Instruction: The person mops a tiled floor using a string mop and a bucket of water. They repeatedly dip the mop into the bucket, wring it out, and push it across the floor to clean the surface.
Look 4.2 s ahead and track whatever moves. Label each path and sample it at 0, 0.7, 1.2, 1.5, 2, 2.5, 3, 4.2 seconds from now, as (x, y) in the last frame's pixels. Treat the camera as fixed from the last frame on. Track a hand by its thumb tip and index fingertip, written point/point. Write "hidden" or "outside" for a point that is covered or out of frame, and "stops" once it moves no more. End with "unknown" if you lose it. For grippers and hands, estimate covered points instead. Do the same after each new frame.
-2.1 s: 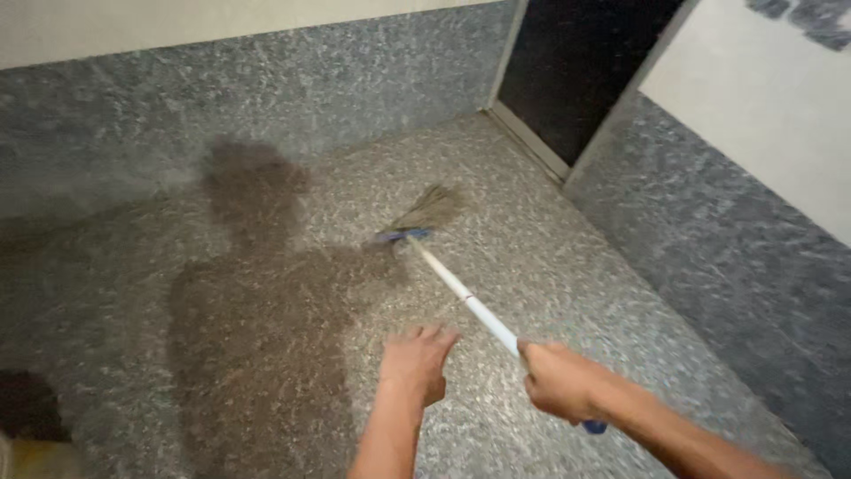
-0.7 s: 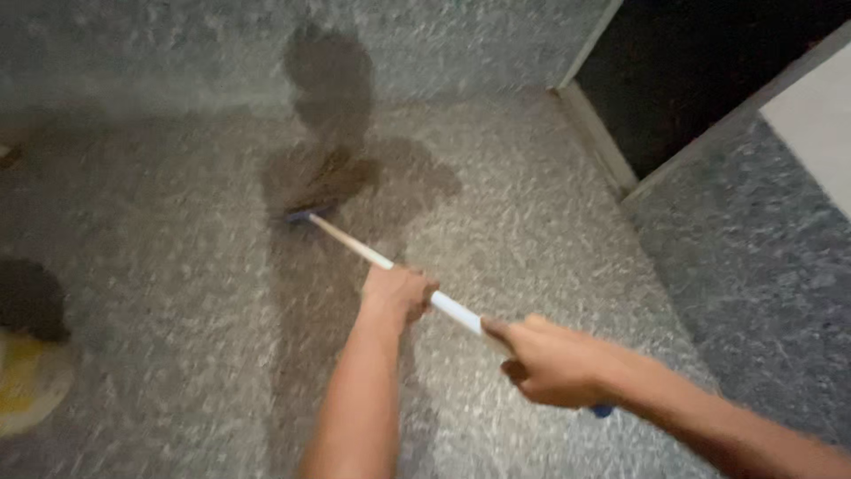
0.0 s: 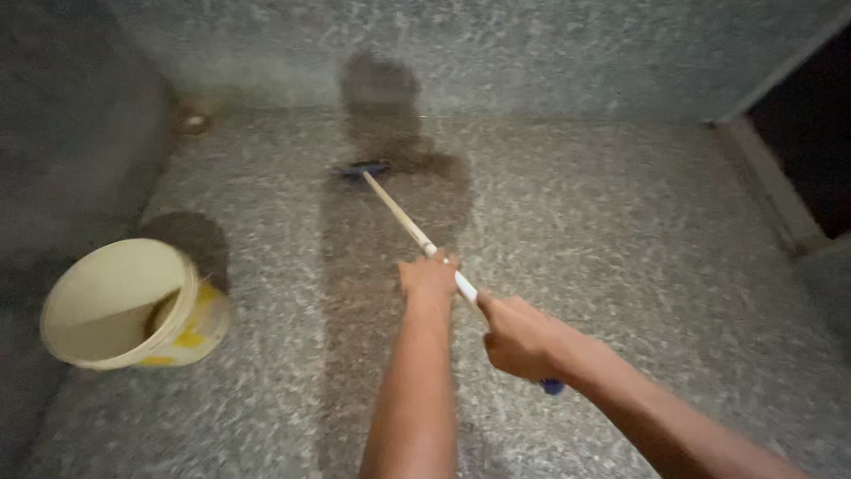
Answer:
string mop with white handle: (422, 239) (456, 297) (410, 264) (426, 280) (576, 335) (595, 346) (464, 288) (728, 371)
left hand: (453, 272)/(453, 259) (504, 340)/(502, 331) (433, 301)/(438, 274) (473, 305)/(461, 297) (621, 353)/(607, 334) (652, 368)/(639, 352) (486, 339)/(496, 297) (788, 454)/(799, 433)
right hand: (492, 332)/(484, 306) (604, 423)/(584, 376) (474, 330)/(468, 330) (522, 368)/(505, 345) (773, 430)/(719, 399) (828, 456)/(768, 409) (545, 354)/(536, 358) outside

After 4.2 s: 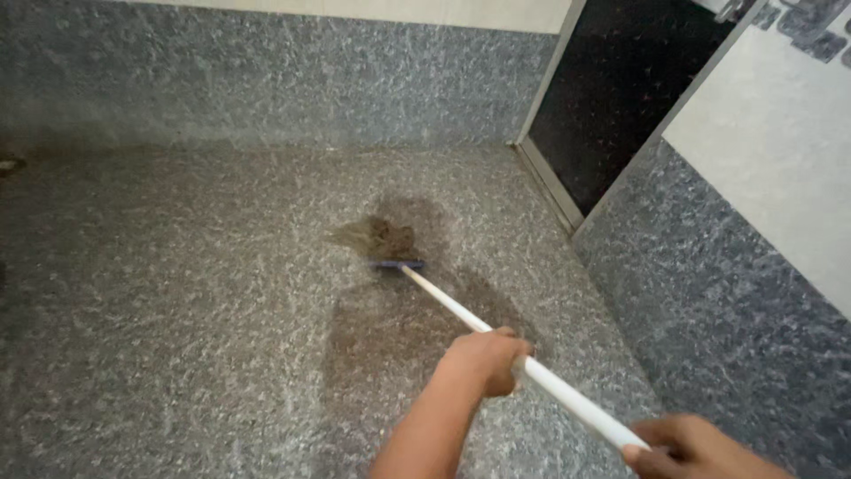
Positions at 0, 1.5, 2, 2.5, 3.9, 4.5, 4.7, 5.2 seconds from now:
string mop with white handle: (476, 323) (545, 396) (491, 317) (466, 317) (518, 292) (517, 334) (540, 440) (545, 433)
left hand: (513, 377)/(524, 359) outside (519, 394)/(529, 383) (495, 385)/(496, 364) (527, 357)/(544, 327) (539, 415)/(551, 393) outside outside
right hand: (634, 435)/(644, 443) outside (554, 447)/(548, 413) (521, 420)/(504, 397) (550, 374)/(539, 381) (555, 445)/(541, 436) outside outside

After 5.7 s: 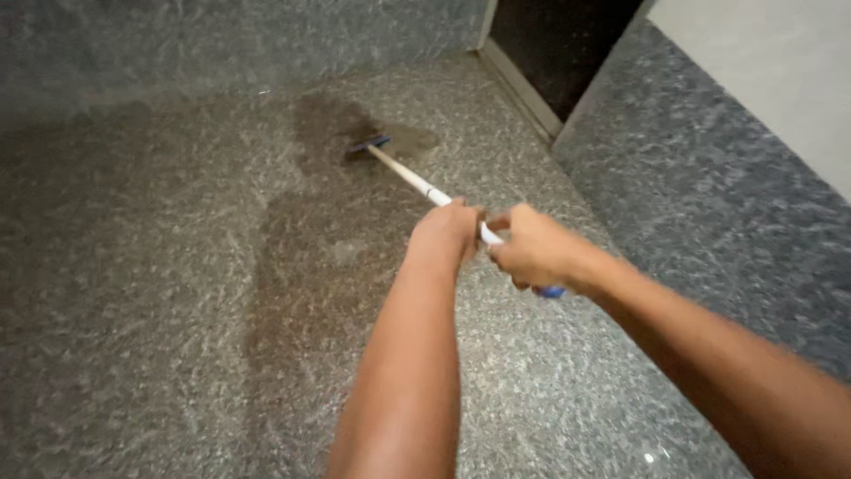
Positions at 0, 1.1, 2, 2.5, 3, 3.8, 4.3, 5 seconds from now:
string mop with white handle: (429, 192) (439, 477) (136, 304) (236, 366) (298, 419) (110, 325) (233, 339) (417, 361)
left hand: (470, 237)/(481, 222) (536, 459)/(520, 424) (231, 322)/(216, 280) (316, 371)/(306, 338) (356, 429)/(357, 392) outside/(112, 423) outside/(225, 460) outside/(369, 452)
right hand: (500, 254)/(488, 238) outside/(589, 473) (246, 324)/(246, 334) (378, 399)/(353, 393) outside/(439, 431) (230, 334)/(237, 317) (383, 339)/(365, 332) (564, 367)/(531, 347)

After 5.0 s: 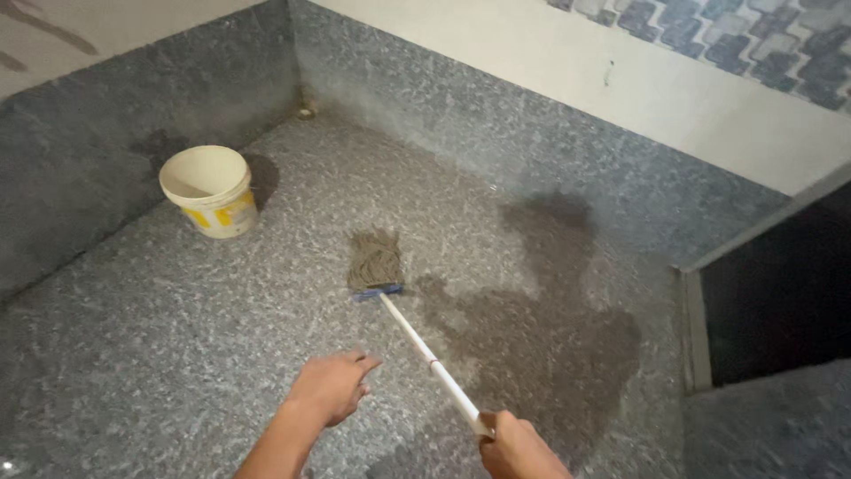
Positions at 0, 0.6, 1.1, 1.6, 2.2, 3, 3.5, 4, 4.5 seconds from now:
string mop with white handle: (428, 357) (370, 275) (359, 285) (389, 347) (402, 298) (360, 238) (378, 256) (396, 189) (402, 211)
left hand: (365, 393)/(375, 365) (263, 347)/(273, 320) (240, 374)/(254, 342) (312, 382)/(326, 340) (340, 343)/(348, 305) (280, 328)/(289, 293) (321, 293)/(316, 251) (367, 223)/(346, 192) (336, 252)/(306, 220)
right hand: (490, 438)/(485, 419) (413, 327)/(416, 326) (388, 349)/(388, 358) (433, 429)/(449, 437) (453, 362)/(458, 365) (400, 286)/(405, 289) (430, 313)/(437, 312) (454, 217)/(457, 222) (465, 240)/(459, 228)

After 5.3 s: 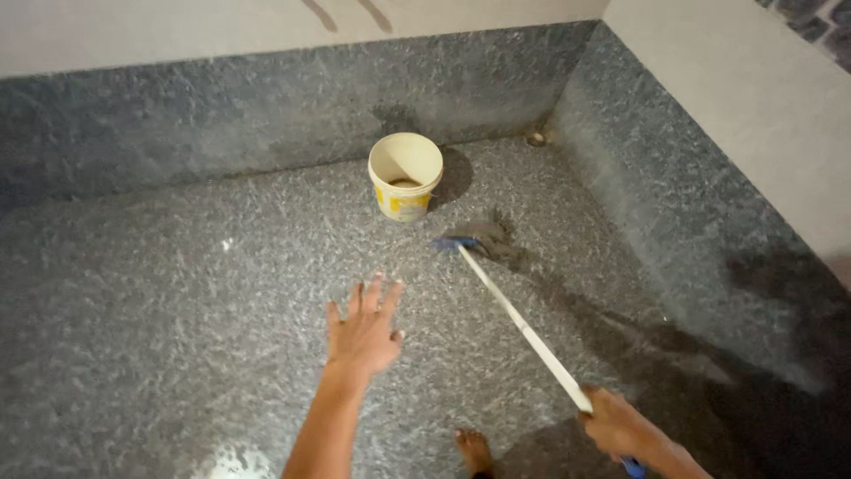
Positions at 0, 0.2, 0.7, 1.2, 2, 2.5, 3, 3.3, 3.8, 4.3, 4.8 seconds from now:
string mop with white handle: (523, 326) (530, 295) (541, 267) (578, 280) (562, 244) (480, 235) (469, 226) (475, 184) (419, 147) (420, 140) (459, 144)
left hand: (399, 334)/(394, 280) (408, 337)/(401, 283) (403, 350)/(400, 294) (544, 306)/(569, 261) (580, 281)/(580, 282) (510, 273)/(510, 271) (491, 261)/(491, 259) (472, 211)/(481, 187) (429, 174)/(433, 158) (425, 163)/(431, 159) (463, 169)/(461, 164)
right hand: (583, 416)/(583, 400) (587, 367)/(591, 362) (587, 330)/(582, 329) (625, 347)/(618, 358) (618, 376)/(618, 388) (543, 386)/(536, 391) (530, 291)/(535, 303) (504, 197)/(509, 207) (427, 144)/(427, 133) (419, 131)/(417, 126) (471, 136)/(464, 133)

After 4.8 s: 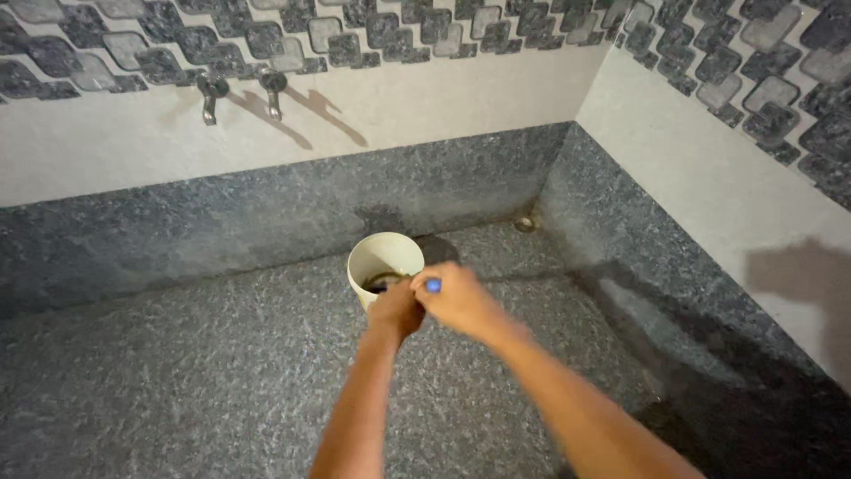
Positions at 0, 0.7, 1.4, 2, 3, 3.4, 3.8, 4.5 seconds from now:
string mop with white handle: (411, 282) (428, 258) (442, 255) (421, 275) outside outside outside outside
left hand: (421, 298)/(420, 290) (433, 276)/(429, 271) (450, 278)/(430, 261) (432, 265)/(430, 272) outside/(398, 461) outside outside outside/(256, 454)
right hand: (416, 287)/(409, 282) (437, 262)/(434, 262) (438, 245)/(428, 244) (414, 259)/(419, 282) unknown

